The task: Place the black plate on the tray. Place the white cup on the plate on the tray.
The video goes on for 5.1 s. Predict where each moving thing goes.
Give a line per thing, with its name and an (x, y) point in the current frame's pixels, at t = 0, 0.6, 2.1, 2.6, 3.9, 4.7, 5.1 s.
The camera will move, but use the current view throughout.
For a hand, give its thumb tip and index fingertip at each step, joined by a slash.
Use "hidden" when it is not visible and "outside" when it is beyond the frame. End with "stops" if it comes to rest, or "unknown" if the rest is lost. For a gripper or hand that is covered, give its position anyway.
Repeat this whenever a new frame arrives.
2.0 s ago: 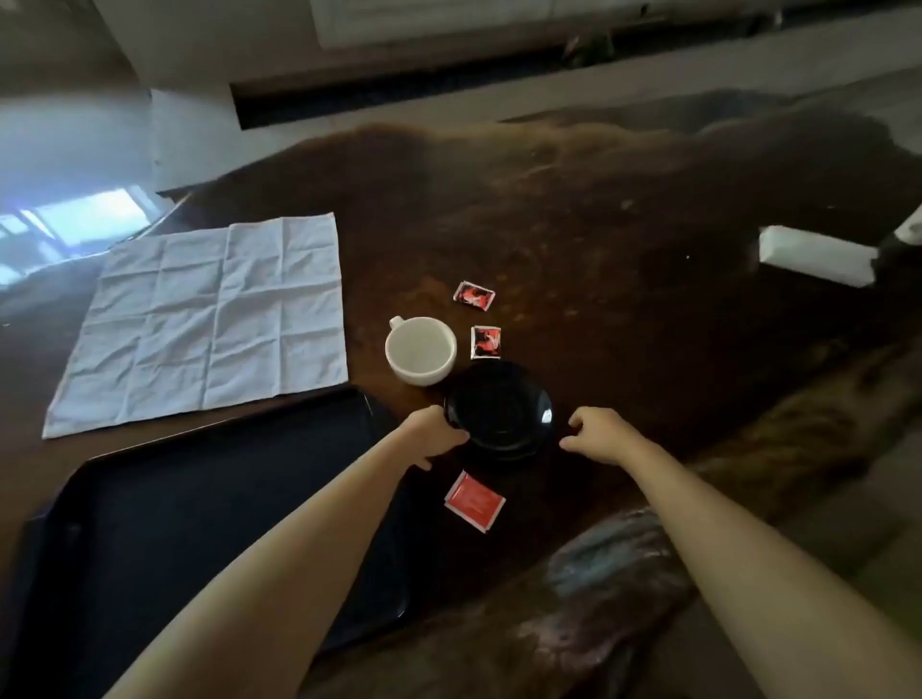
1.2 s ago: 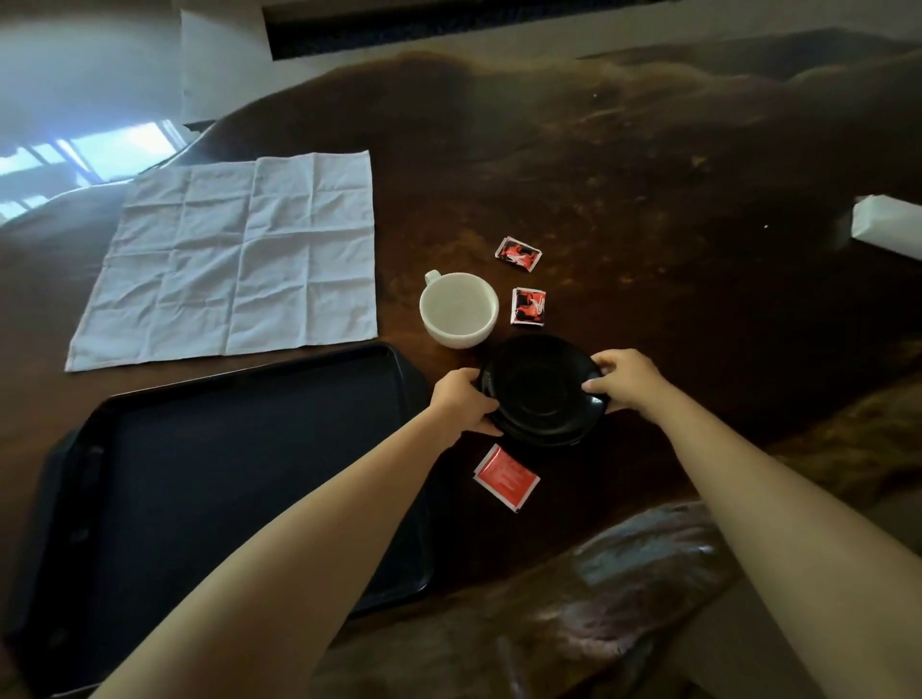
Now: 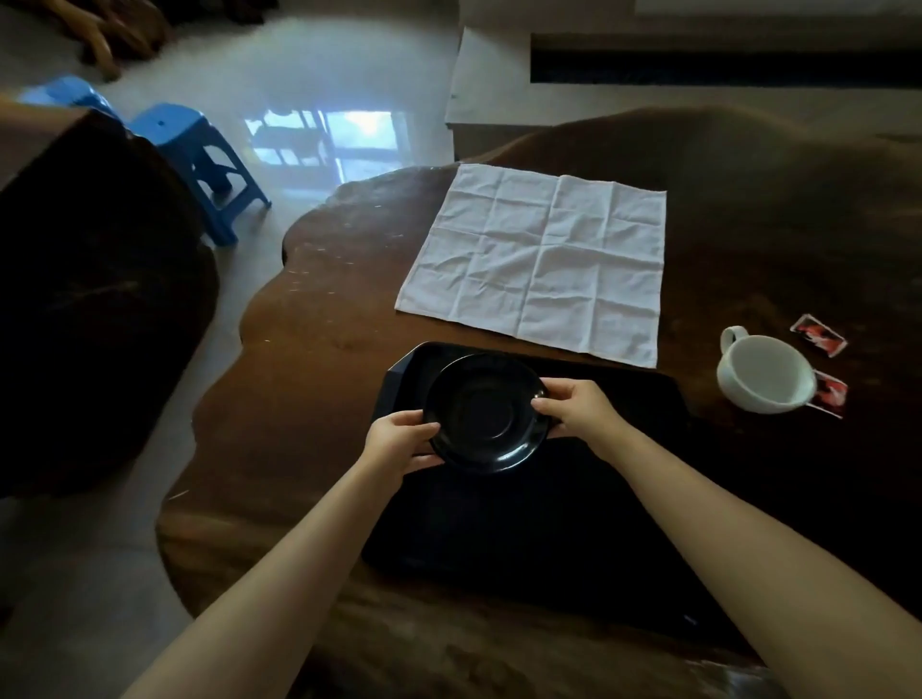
white cup: (765, 373) (765, 373) (765, 373) (765, 373) (698, 285) (487, 403) (485, 397)
left hand: (440, 429)/(437, 417) (438, 429)/(433, 417) (724, 443)/(707, 410) (704, 400)/(691, 363) (663, 326)/(674, 272) (425, 397)/(439, 394) (418, 399)/(435, 400)
right hand: (534, 406)/(526, 385) (530, 407)/(521, 390) (807, 484)/(813, 446) (779, 445)/(803, 405) (687, 341)/(736, 256) (501, 450)/(499, 375) (503, 441)/(499, 374)

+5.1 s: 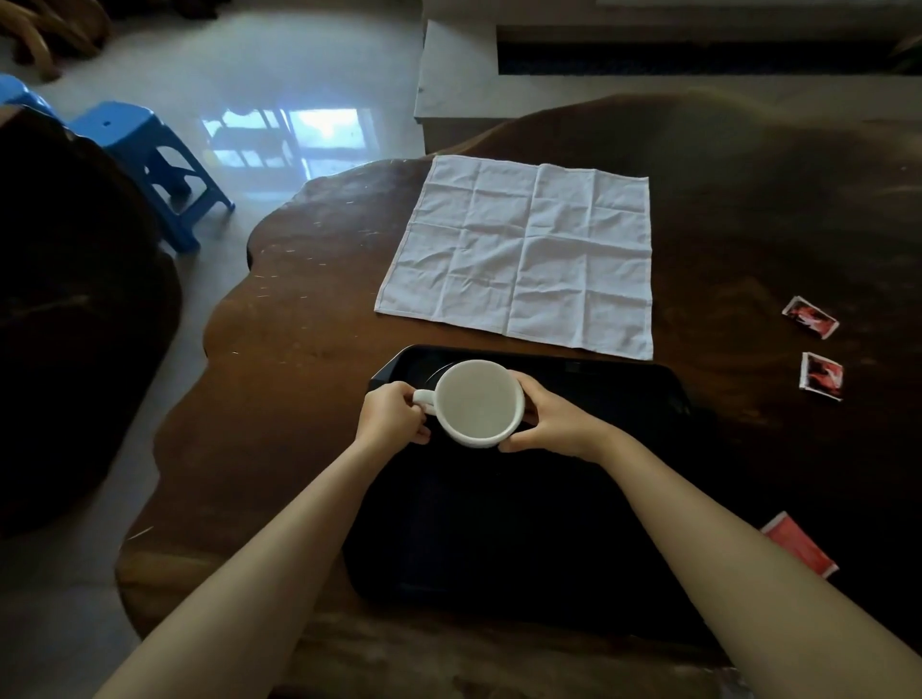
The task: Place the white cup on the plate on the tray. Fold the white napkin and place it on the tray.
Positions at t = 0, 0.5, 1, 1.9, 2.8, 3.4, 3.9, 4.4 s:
white cloth napkin: (521, 249) (521, 249) (521, 249) (600, 243) outside outside (853, 415) (834, 416)
left hand: (405, 408)/(425, 407) (391, 411)/(414, 400) (444, 319)/(452, 294) (503, 243)/(520, 243) outside (884, 374)/(872, 373) (769, 336)/(765, 338) (738, 341)/(734, 340)
right hand: (501, 449)/(493, 376) (501, 450)/(486, 376) (599, 335)/(607, 330) (789, 266)/(785, 267) outside outside outside outside

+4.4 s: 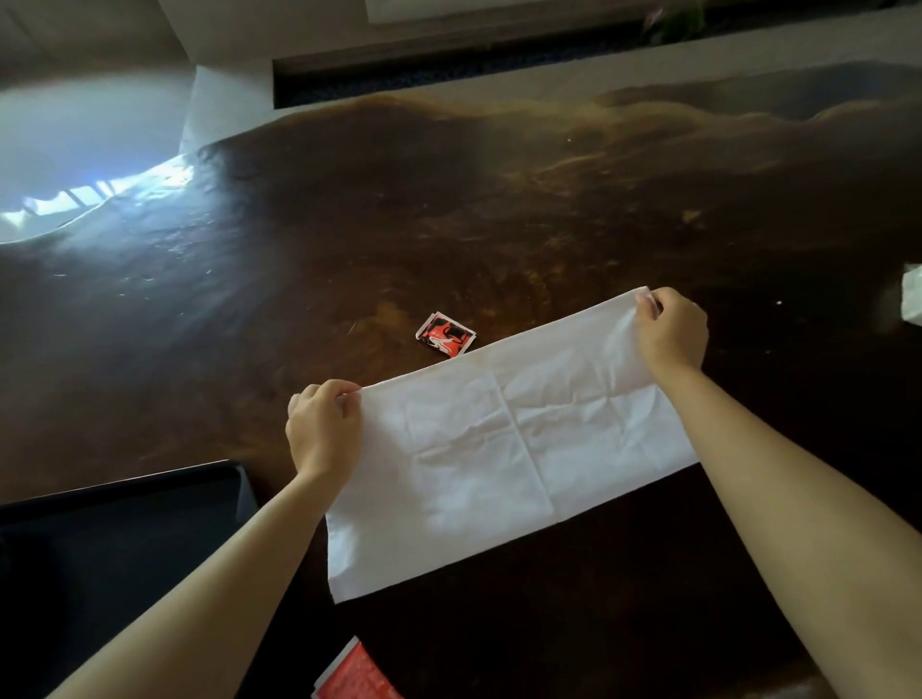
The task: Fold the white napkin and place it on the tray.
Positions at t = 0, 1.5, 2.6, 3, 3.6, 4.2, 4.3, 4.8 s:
white cloth napkin: (514, 437) (518, 436) (518, 496) (539, 598) (533, 545) (526, 534) stops
left hand: (344, 393)/(355, 389) (439, 501)/(387, 440) (342, 639)/(360, 630) (310, 637)/(323, 619) (304, 543)/(313, 524) (329, 576)/(328, 544) (323, 581)/(325, 532) (459, 572)/(424, 506)
right hand: (651, 289)/(647, 311) (616, 430)/(626, 374) (721, 506)/(710, 503) (756, 521)/(762, 526) (709, 431)/(703, 433) (696, 422)/(703, 423) (697, 420)/(711, 413) (515, 535)/(510, 478)

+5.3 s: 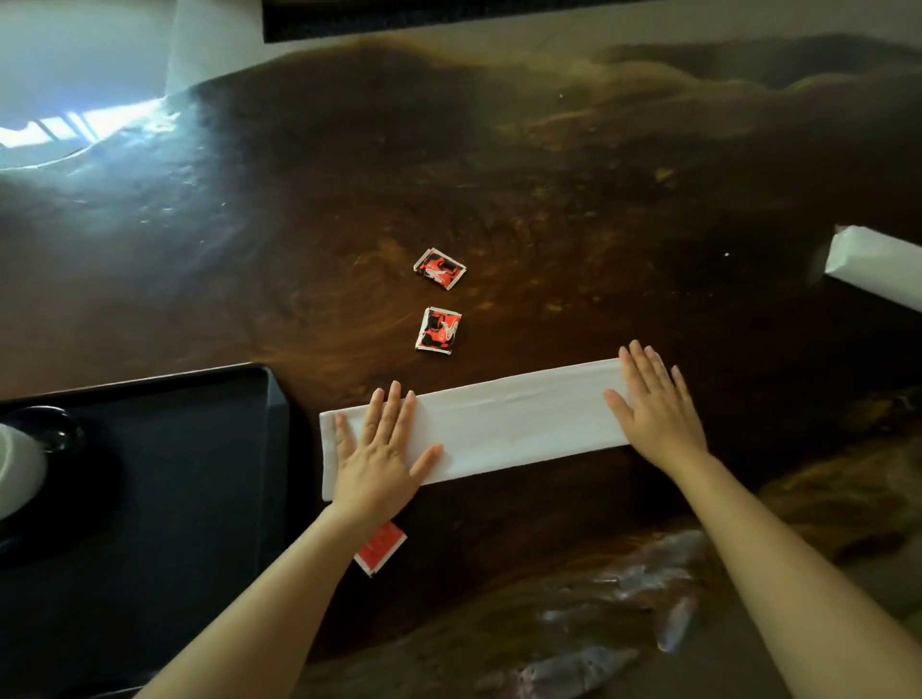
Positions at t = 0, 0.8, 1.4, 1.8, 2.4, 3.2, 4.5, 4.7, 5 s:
white cloth napkin: (511, 419) (503, 423) (456, 430) (462, 423) (506, 417) (504, 418) (458, 419) (456, 423) (446, 389)
left hand: (439, 441)/(407, 384) (492, 485)/(482, 421) (397, 449)/(381, 400) (362, 465)/(312, 446) (490, 447)/(490, 422) (503, 464)/(499, 428) (441, 432)/(414, 409) (424, 448)/(410, 410) (403, 414)/(417, 379)
right hand: (607, 389)/(629, 348) (653, 371)/(654, 365) (500, 445)/(504, 400) (507, 440)/(512, 393) (526, 422)/(516, 395) (566, 416)/(579, 406) (492, 422)/(506, 394) (471, 431)/(499, 400) (460, 351)/(459, 363)

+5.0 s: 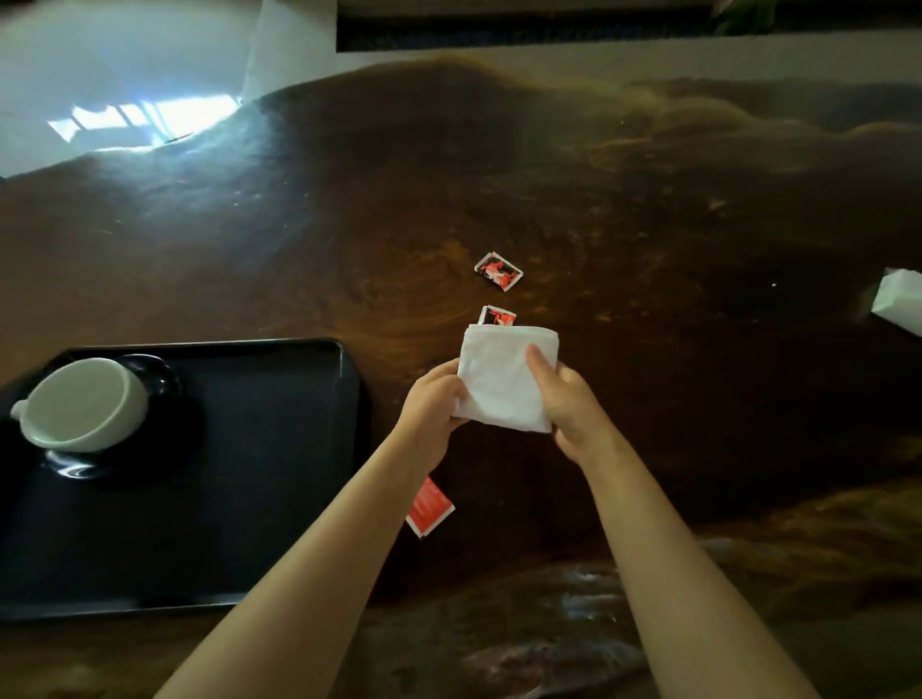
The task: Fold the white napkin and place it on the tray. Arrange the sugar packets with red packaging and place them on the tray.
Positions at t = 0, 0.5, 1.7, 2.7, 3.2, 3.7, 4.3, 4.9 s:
white cloth napkin: (506, 376) (438, 234) (194, 416) (262, 406) stops
red sugar packet: (426, 506) (426, 506) (426, 506) (426, 506) (426, 506) (433, 488) (413, 380) (419, 375)
red sugar packet: (497, 317) (497, 317) (497, 317) (497, 317) (497, 317) (497, 317) (492, 327) (454, 352)
left hand: (466, 393)/(479, 365) (376, 181)/(388, 215) (140, 378)/(162, 394) (229, 437)/(214, 397) (294, 433)/(313, 397) (425, 490)/(425, 452) (411, 377)/(410, 371) (400, 362)/(417, 367)
right hand: (525, 342)/(518, 355) (478, 150)/(474, 200) (224, 351)/(220, 396) (263, 429)/(316, 379) (399, 421)/(408, 406) (428, 494)/(443, 471) (491, 344)/(508, 309) (462, 347)/(453, 345)

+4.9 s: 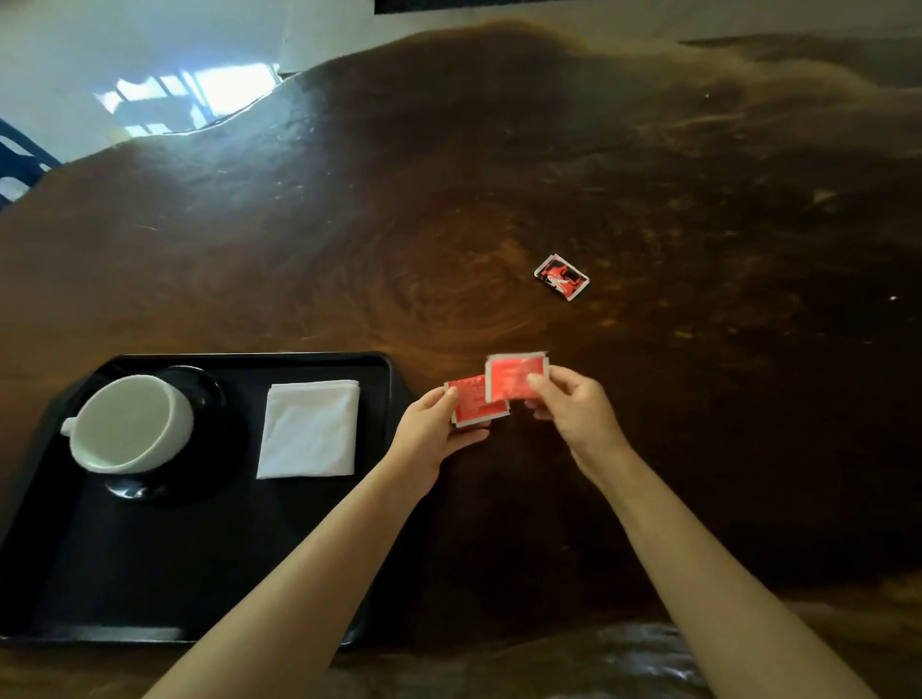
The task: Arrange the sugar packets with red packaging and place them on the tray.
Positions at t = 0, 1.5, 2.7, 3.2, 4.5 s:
red sugar packet: (477, 402) (349, 478) outside (40, 629) outside
red sugar packet: (516, 376) (368, 431) (82, 574) (101, 566) (41, 614)
red sugar packet: (562, 277) (402, 414) (81, 593) (104, 591) (153, 564)
left hand: (457, 386)/(474, 390) (335, 436)/(355, 428) (13, 608)/(47, 582) (77, 593)/(110, 546) (17, 623)/(27, 600)
right hand: (527, 374)/(517, 371) (406, 409)/(403, 386) (62, 593)/(87, 558) (87, 599)/(106, 574) (150, 547)/(152, 522)

